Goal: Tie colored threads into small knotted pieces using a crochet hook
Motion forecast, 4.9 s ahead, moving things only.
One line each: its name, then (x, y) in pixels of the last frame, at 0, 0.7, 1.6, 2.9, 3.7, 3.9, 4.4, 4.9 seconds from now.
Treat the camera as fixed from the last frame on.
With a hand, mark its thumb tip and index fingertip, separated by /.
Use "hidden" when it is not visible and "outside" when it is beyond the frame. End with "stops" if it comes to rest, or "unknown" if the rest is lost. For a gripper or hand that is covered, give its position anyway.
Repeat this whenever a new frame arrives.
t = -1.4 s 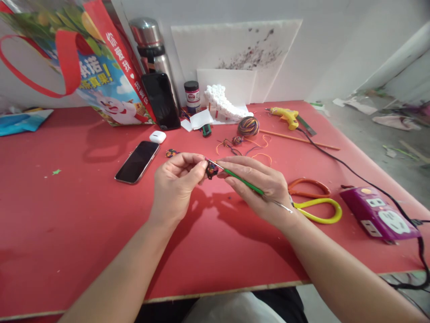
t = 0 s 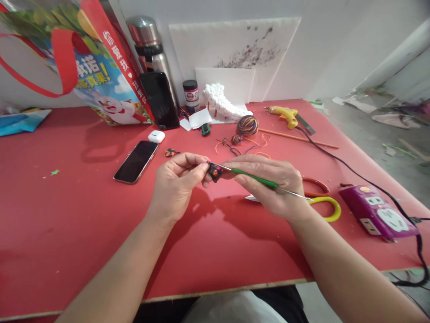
green-handled crochet hook: (258, 179) (258, 179) (261, 180) (257, 183) (255, 182) (255, 182) (253, 184) (250, 184)

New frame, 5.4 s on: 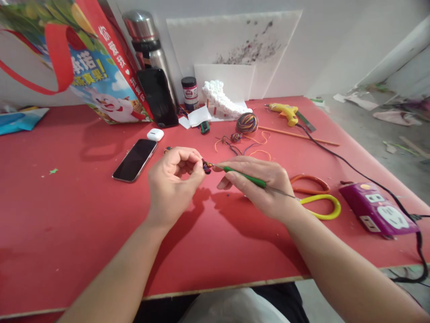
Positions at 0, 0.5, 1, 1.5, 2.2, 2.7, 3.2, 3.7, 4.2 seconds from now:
green-handled crochet hook: (249, 177) (247, 181) (244, 180) (247, 164) (241, 188) (248, 166) (250, 177) (246, 165) (251, 164)
multicolored knotted thread piece: (207, 167) (209, 167) (207, 167) (209, 168) (206, 167) (208, 168) (208, 166) (212, 170) (215, 170)
left hand: (202, 164)/(200, 164) (204, 164)/(199, 164) (200, 161)/(197, 163) (206, 165)/(202, 164) (202, 162)/(198, 164) (204, 162)/(199, 164) (203, 161)/(198, 163) (208, 165)/(204, 165) (211, 164)/(207, 167)
right hand: (227, 176)/(215, 177) (227, 178)/(214, 174) (224, 176)/(212, 169) (233, 159)/(224, 171) (225, 184)/(211, 174) (231, 162)/(223, 161) (228, 171)/(217, 169) (239, 147)/(233, 161) (243, 141)/(234, 157)

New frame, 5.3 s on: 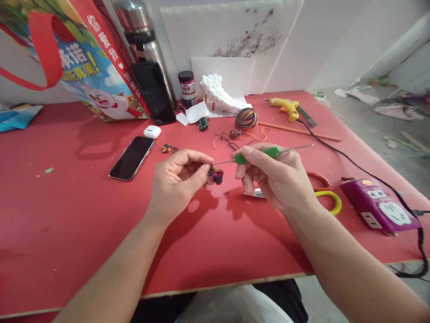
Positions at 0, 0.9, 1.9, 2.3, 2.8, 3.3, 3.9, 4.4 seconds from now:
green-handled crochet hook: (259, 155) (252, 157) (267, 157) (269, 168) (268, 162) (269, 158) (261, 177) (246, 195)
multicolored knotted thread piece: (216, 175) (221, 177) (223, 172) (220, 172) (220, 172) (226, 172) (213, 163) (213, 161)
left hand: (211, 165)/(212, 163) (217, 170)/(219, 165) (220, 168)/(216, 166) (216, 167)/(212, 168) (217, 167)/(215, 163) (222, 170)/(217, 170) (210, 163)/(202, 162) (205, 159)/(200, 159)
right hand: (240, 148)/(240, 160) (239, 148)/(235, 158) (246, 141)/(243, 159) (243, 151)/(237, 170) (239, 147)/(239, 162) (244, 145)/(242, 164) (234, 168)/(221, 167) (224, 187)/(204, 181)

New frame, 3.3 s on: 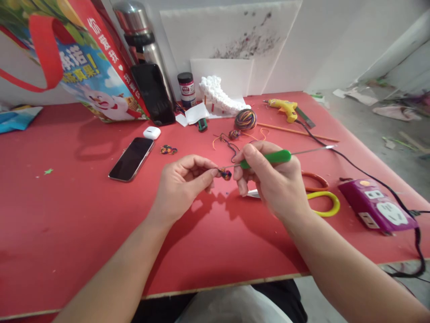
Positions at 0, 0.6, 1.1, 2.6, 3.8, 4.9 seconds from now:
green-handled crochet hook: (267, 159) (259, 178) (245, 195) (243, 170) stops
multicolored knotted thread piece: (225, 173) (212, 164) (212, 162) (216, 174) (221, 180) (217, 180)
left hand: (221, 171)/(216, 170) (209, 164)/(201, 163) (205, 160)/(199, 160) (217, 168)/(215, 164) (215, 173)/(222, 166) (214, 166)/(215, 171)
right hand: (243, 146)/(240, 165) (233, 169)/(220, 168) (223, 187)/(203, 181) (217, 169)/(220, 171) (218, 179)/(225, 179) (218, 178)/(225, 176)

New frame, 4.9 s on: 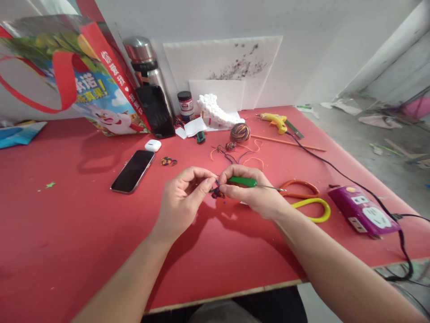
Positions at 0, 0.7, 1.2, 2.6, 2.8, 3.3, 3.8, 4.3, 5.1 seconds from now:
green-handled crochet hook: (243, 181) (239, 187) (243, 183) (243, 183) (241, 183) (247, 176) (248, 174) (253, 170) (253, 171)
multicolored knotted thread piece: (217, 190) (218, 196) (217, 190) (210, 187) (215, 198) (221, 198) (224, 192) stops
left hand: (213, 178)/(214, 182) (211, 173)/(203, 170) (215, 182)/(209, 169) (217, 173)/(210, 180) (226, 181)/(214, 186) (228, 184)/(225, 187) (229, 186)/(228, 186) (229, 189)/(226, 191) (229, 188)/(222, 194)
right hand: (218, 189)/(224, 187) (216, 197)/(220, 197) (214, 191)/(219, 189) (213, 186)/(218, 186) (210, 191)/(218, 184) (221, 172)/(225, 177) (222, 176)/(227, 171) (229, 171)/(233, 167) (230, 171)/(235, 168)

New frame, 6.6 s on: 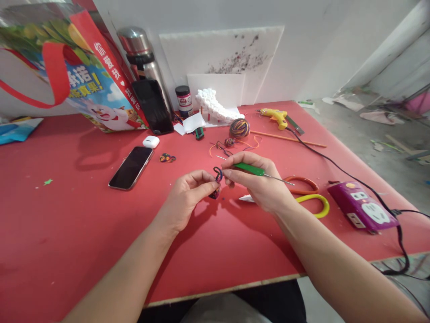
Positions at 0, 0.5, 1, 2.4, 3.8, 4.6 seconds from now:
green-handled crochet hook: (250, 169) (247, 171) (250, 168) (245, 180) (245, 178) (212, 199)
multicolored knotted thread piece: (216, 188) (212, 189) (213, 186) (205, 181) (207, 184) (212, 186)
left hand: (221, 182)/(217, 185) (221, 184)/(217, 189) (220, 177)/(220, 183) (211, 171)/(209, 178) (212, 173)/(208, 177) (213, 174)/(204, 177)
right hand: (222, 171)/(225, 167) (227, 170)/(227, 171) (231, 168)/(230, 166) (220, 181)/(217, 186) (222, 176)/(220, 182) (224, 173)/(216, 161)

